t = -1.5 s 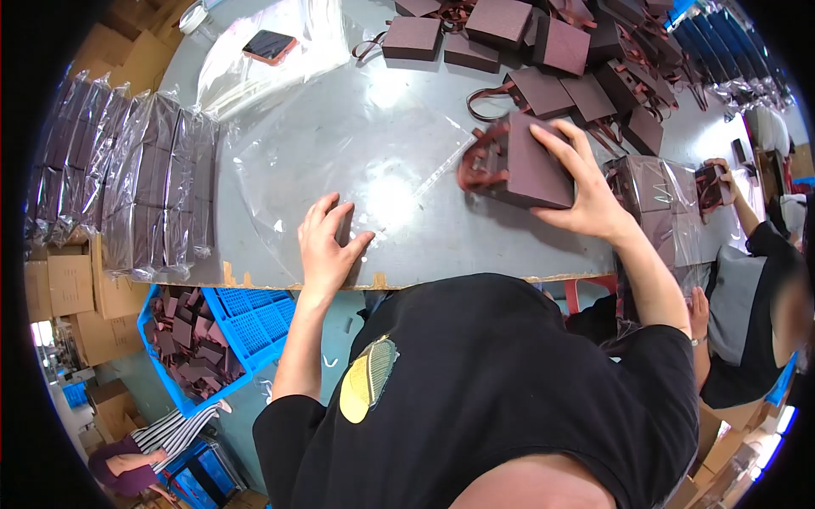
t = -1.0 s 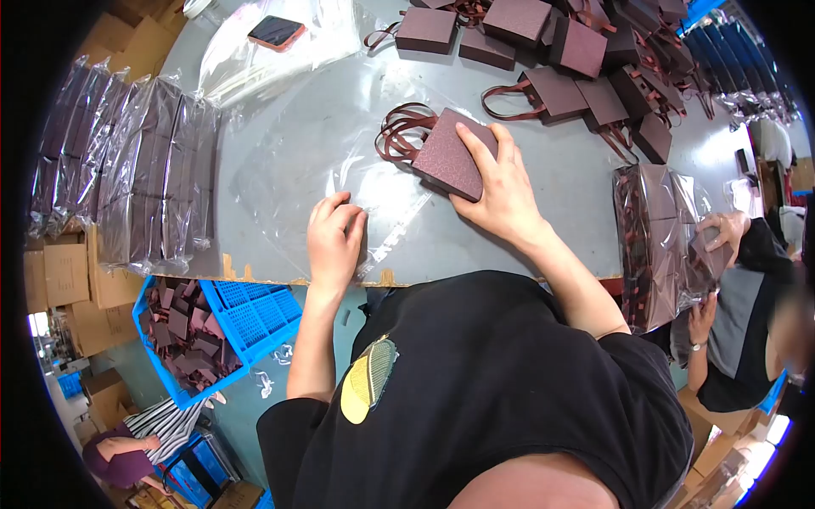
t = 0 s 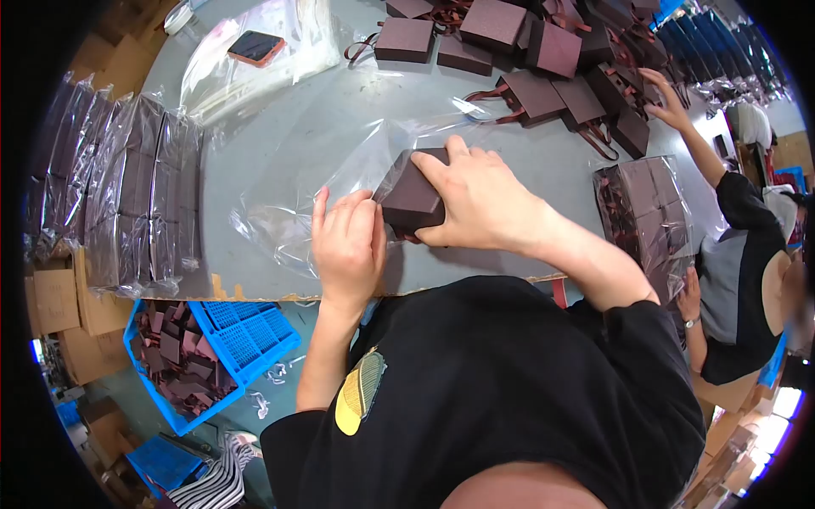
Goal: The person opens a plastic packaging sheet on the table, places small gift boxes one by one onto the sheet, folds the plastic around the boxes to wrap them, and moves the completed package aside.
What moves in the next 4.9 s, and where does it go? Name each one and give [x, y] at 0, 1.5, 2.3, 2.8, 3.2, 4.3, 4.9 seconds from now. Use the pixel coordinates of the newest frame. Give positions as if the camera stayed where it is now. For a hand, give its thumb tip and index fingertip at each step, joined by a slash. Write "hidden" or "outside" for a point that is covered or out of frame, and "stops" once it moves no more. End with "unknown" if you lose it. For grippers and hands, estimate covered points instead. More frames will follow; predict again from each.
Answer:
clear plastic bag: [334, 204] [345, 180] [348, 193] [373, 173] [342, 190] [312, 211] [313, 198]
stack of maroon gift boxes: [416, 193] [413, 168] [397, 180] [382, 172] [366, 178] [311, 185] [313, 154]
left hand: [373, 208]/[373, 204] [378, 226]/[374, 204] [388, 193]/[370, 159] [430, 211]/[438, 187] [376, 287]/[311, 267] [411, 303]/[392, 262] [334, 176]/[292, 154]
right hand: [431, 229]/[424, 158] [424, 204]/[426, 135] [407, 219]/[401, 152] [406, 207]/[396, 150] [379, 220]/[379, 149] [327, 225]/[313, 158] [326, 195]/[318, 137]

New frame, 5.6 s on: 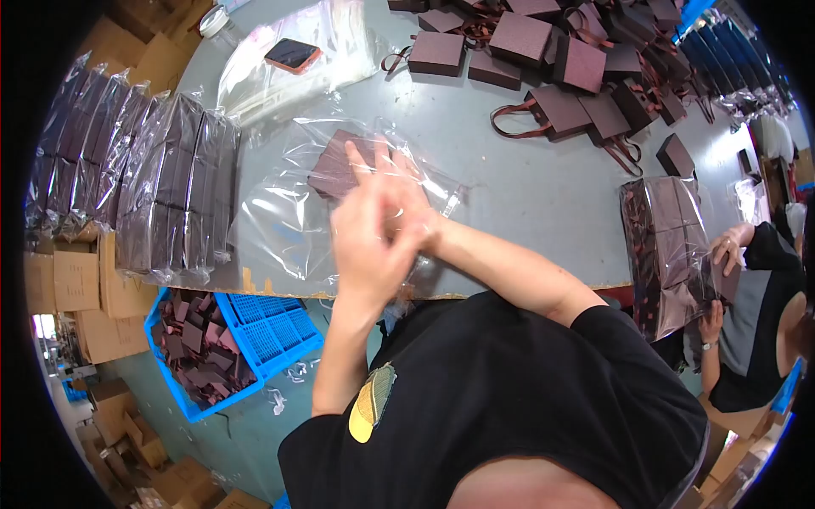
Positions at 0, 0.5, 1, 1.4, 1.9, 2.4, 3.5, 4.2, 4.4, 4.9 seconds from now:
clear plastic bag: [337, 204] [345, 209] [341, 227] [337, 217] [339, 221] [344, 221] [355, 201] [335, 205] [351, 200] [351, 200]
stack of maroon gift boxes: [344, 167] [337, 169] [313, 156] [310, 170] [306, 170] [308, 163] [317, 134] [323, 127] stops
maroon gift box with ribbon handles: [559, 111] [559, 111] [559, 111] [559, 111] [559, 111] [559, 111] [559, 111] [559, 111] [559, 111] [561, 173]
left hand: [407, 209]/[395, 175] [355, 302]/[348, 299] [352, 320]/[351, 326] [269, 300]/[242, 302] [368, 167]/[361, 150] [292, 240]/[257, 234] [323, 279]/[329, 278] [247, 275]/[253, 268] [221, 218]/[203, 199] [422, 60]/[444, 28]
right hand: [359, 205]/[350, 149] [349, 209]/[350, 141] [323, 195]/[324, 129] [325, 209]/[310, 146] [320, 198]/[311, 156] [319, 200]/[309, 139] [314, 168]/[319, 122] [373, 237]/[342, 221] [543, 134]/[523, 97] [569, 198]/[573, 164]

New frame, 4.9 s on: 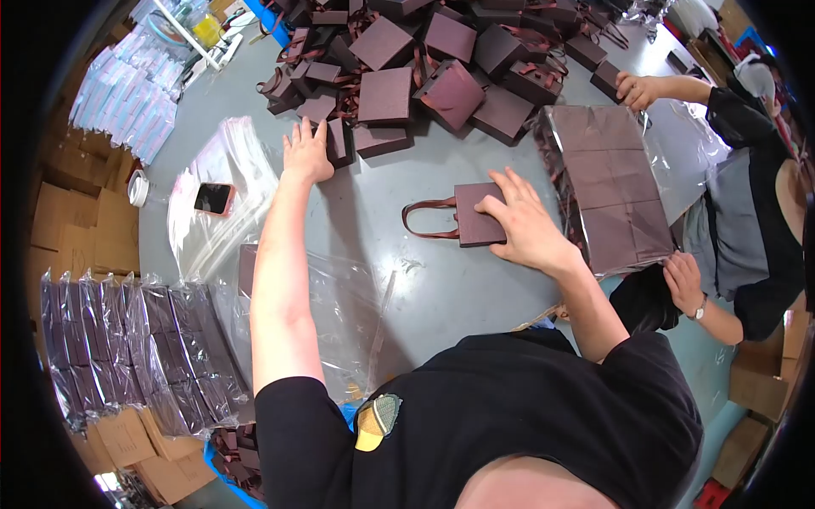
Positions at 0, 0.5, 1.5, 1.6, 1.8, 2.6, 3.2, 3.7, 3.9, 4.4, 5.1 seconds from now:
clear plastic bag: [318, 324] [318, 324] [312, 325] [309, 330] [295, 342] [292, 338] [304, 326] [309, 332] [310, 329] [303, 334] [301, 325]
maroon gift box with ribbon handles: [481, 214] [428, 175] [443, 271] [432, 352] [373, 386] [267, 339] [265, 338] [246, 326] stops
maroon gift box with ribbon handles: [329, 143] [427, 238] [453, 299] [447, 371] [387, 395] hidden hidden hidden hidden hidden hidden
maroon gift box with ribbon handles: [451, 94] [451, 94] [451, 94] [451, 94] [451, 94] [451, 94] [451, 94] [451, 94] [451, 94] [445, 94] [375, 101]
maroon gift box with ribbon handles: [386, 97] [386, 97] [386, 97] [386, 97] [386, 97] [386, 97] [386, 97] [386, 97] [386, 97] [386, 97] [384, 125]
left hand: [315, 164]/[320, 119] [415, 271]/[397, 199] [335, 400]/[303, 376] [319, 396]/[309, 387] [306, 401]/[301, 401] [328, 398]/[309, 393] [358, 394]/[332, 398] [343, 414]/[336, 411] [338, 414]/[330, 408] [317, 415]/[288, 412] [310, 413]/[290, 412]
right hand: [499, 236]/[485, 205] [444, 229]/[442, 160] [474, 297]/[428, 257] [470, 360]/[424, 328] [408, 388]/[369, 354] [295, 357]/[263, 319] [322, 356]/[313, 355] [288, 345]/[274, 337] [352, 362]/[330, 359] [446, 116]/[462, 78] [402, 126]/[371, 87]

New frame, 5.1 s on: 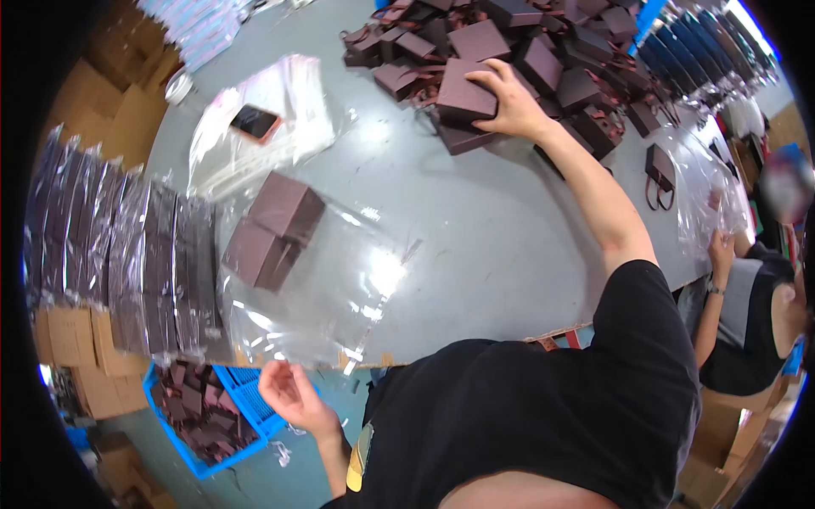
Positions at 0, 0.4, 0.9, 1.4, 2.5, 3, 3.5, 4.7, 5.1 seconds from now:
clear plastic bag: [318, 274] [301, 279] [278, 295] [285, 294] [316, 272] [310, 273] [310, 274] [318, 264] [316, 263]
maroon gift box with ribbon handles: [466, 89] [534, 269] [335, 375] [284, 347] [284, 331] [289, 319] [254, 310] [242, 300] [242, 300]
maroon gift box with ribbon handles: [458, 115] [544, 283] [359, 381] hidden hidden hidden hidden hidden hidden
maroon gift box with ribbon handles: hidden [490, 100] [490, 100] [490, 100] [490, 100] [490, 100] [490, 100] [505, 90] [455, 106]
left hand: [295, 370]/[273, 362] [329, 365]/[275, 342] [290, 374]/[283, 374] [289, 377]/[280, 378] [330, 358]/[294, 355] [326, 358]/[320, 353] [337, 362]/[333, 355] [319, 349]/[299, 336] [323, 350]/[307, 338]
right hand: [479, 121]/[469, 75] [554, 290]/[531, 244] [350, 381]/[330, 332] [311, 370]/[278, 323] [342, 349]/[291, 312] [344, 339]/[338, 331] [308, 341]/[295, 329] [495, 108]/[518, 86] [443, 142]/[465, 105]

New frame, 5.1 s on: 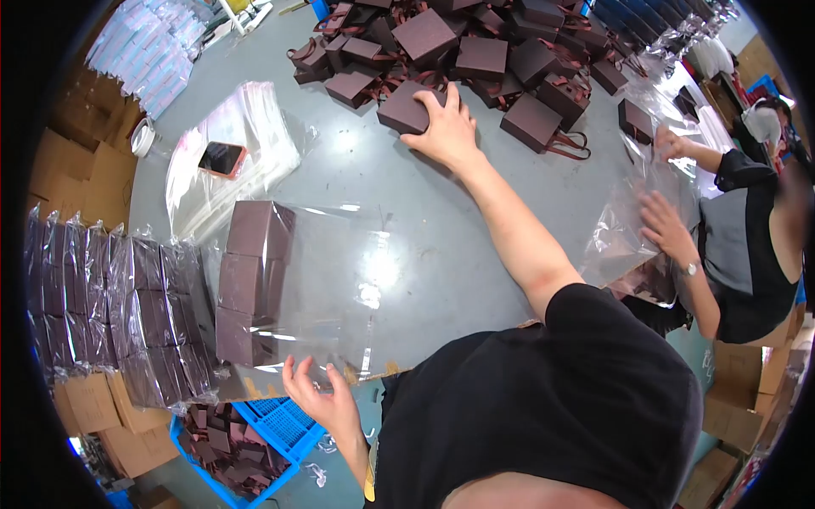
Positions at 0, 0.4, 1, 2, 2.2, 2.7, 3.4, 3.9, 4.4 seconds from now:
clear plastic bag: [303, 286] [303, 290] [306, 290] [302, 289] [302, 289] [293, 301] [304, 291] stops
maroon gift box with ribbon handles: [405, 117] [405, 117] [405, 117] [422, 137] [422, 140] [391, 318] hidden hidden hidden
maroon gift box with ribbon handles: [410, 102] [414, 102] [410, 100] [417, 113] [417, 115] [379, 290] [316, 236] [298, 233] [298, 233]
maroon gift box with ribbon handles: [531, 121] [531, 121] [531, 121] [531, 121] [531, 121] [531, 121] [531, 121] [531, 121] [472, 148]
maroon gift box with ribbon handles: [562, 98] [562, 98] [562, 98] [562, 98] [562, 98] [562, 98] [562, 98] [559, 111] [518, 140]
left hand: [328, 371]/[309, 361] [331, 371]/[315, 362] [332, 372]/[318, 363] [332, 370]/[313, 357] [344, 343]/[323, 310] [301, 320]/[298, 325] [316, 328]/[312, 329] stops
right hand: [406, 140]/[420, 98] [374, 124]/[391, 88] [425, 126]/[427, 76] [437, 140]/[430, 97] [438, 140]/[429, 95] [404, 309]/[362, 266] [368, 276]/[341, 255] [538, 91]/[543, 72] [509, 166]/[538, 130]

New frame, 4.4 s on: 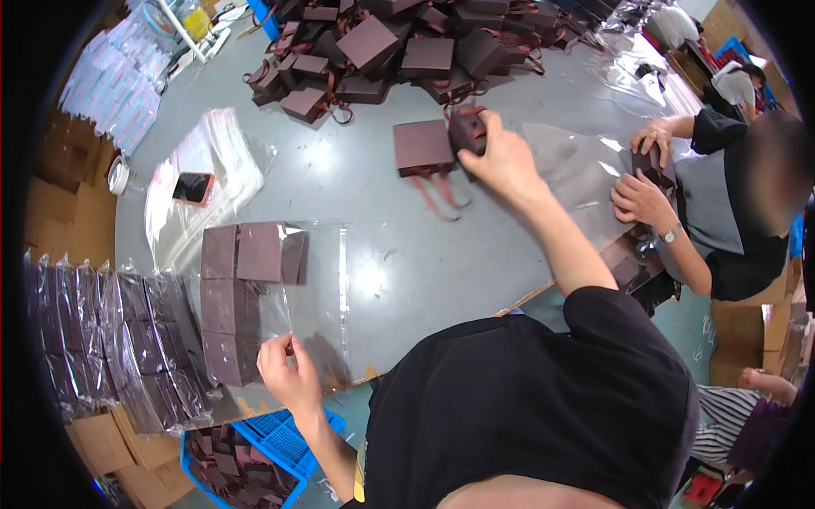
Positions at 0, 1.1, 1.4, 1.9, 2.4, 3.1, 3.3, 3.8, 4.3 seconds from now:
clear plastic bag: [278, 305] [273, 302] [269, 301] [268, 300] [269, 304] [255, 315] [252, 311] [261, 308] [267, 300]
maroon gift box with ribbon handles: [423, 146] [353, 192] [353, 192] [353, 192] [373, 231] [339, 336] [299, 343] hidden hidden
maroon gift box with ribbon handles: [469, 131] [417, 173] [352, 142] [377, 185] [374, 186] [343, 297] [299, 314] [275, 306] [264, 305]
left hand: [294, 342]/[292, 341] [297, 341]/[294, 339] [297, 345]/[291, 341] [299, 344]/[293, 340] [301, 345]/[293, 338] [291, 361]/[286, 361] [292, 363]/[288, 364] [300, 361]/[298, 362] [303, 362]/[300, 362]
right hand: [459, 158]/[486, 118] [424, 214]/[424, 150] [398, 171]/[343, 128] [417, 197]/[370, 171] [409, 219]/[376, 174] [365, 312]/[326, 278] [325, 342]/[285, 307] [312, 334]/[277, 298] [338, 300]/[311, 302]

